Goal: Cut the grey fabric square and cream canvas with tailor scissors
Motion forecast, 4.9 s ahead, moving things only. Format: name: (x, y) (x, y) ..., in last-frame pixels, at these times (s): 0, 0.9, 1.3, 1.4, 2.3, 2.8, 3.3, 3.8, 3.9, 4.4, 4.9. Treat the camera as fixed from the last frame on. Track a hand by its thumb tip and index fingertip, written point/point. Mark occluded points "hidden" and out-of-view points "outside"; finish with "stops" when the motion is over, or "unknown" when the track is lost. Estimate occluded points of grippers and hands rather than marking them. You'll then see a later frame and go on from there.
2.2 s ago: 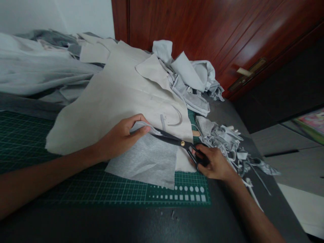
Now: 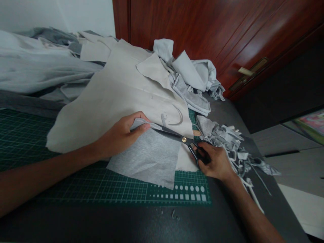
left hand: (149, 125)/(148, 128) (151, 130)/(150, 132) (151, 130)/(150, 132) (151, 130)/(150, 132) (151, 130)/(149, 133) stops

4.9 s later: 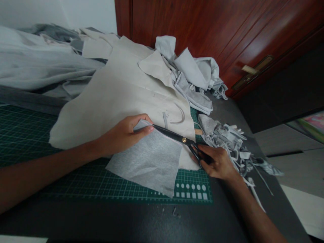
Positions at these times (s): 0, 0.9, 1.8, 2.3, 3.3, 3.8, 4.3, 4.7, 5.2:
left hand: (153, 128)/(150, 132) (154, 129)/(150, 133) (154, 129)/(150, 132) (154, 128)/(150, 132) (153, 128)/(149, 132) (153, 126)/(150, 129) (152, 127)/(150, 129) (151, 128)/(148, 129) (148, 126)/(146, 125)
right hand: (202, 158)/(193, 148) (202, 160)/(195, 150) (201, 159)/(193, 150) (201, 161)/(193, 153) (199, 160)/(193, 156) (198, 159)/(195, 156) (196, 158)/(190, 153) (196, 157)/(190, 149) (195, 157)/(190, 148)

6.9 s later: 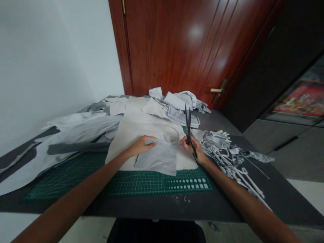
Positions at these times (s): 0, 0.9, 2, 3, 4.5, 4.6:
black tailor scissors: (189, 132) (188, 124) (184, 142) (185, 143) stops
grey fabric square: (158, 157) (159, 144) (140, 146) (147, 149) stops
left hand: (157, 143)/(157, 142) (153, 132)/(154, 133) (143, 131)/(143, 132) (146, 134)/(147, 136) (159, 138)/(162, 137) (158, 137)/(162, 137)
right hand: (184, 145)/(183, 142) (186, 130)/(184, 134) (196, 147)/(195, 153) (195, 147)/(193, 155) (196, 149)/(197, 158) (196, 149)/(198, 158)

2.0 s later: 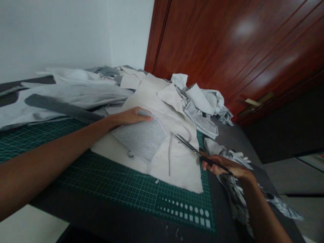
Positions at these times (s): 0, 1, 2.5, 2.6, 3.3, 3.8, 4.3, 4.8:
grey fabric square: (142, 136) (148, 143) (146, 141) stops
left hand: (152, 119)/(151, 120) (154, 125)/(153, 127) (167, 134)/(171, 135) (167, 133)/(171, 135) (165, 135)/(172, 135) (168, 138)/(175, 137) stops
right hand: (214, 167)/(205, 171) (212, 167)/(202, 172) (212, 169)/(205, 178) (212, 170)/(205, 178) (208, 170)/(204, 178) (209, 170)/(203, 178) (208, 166)/(202, 177) (204, 165)/(202, 175)

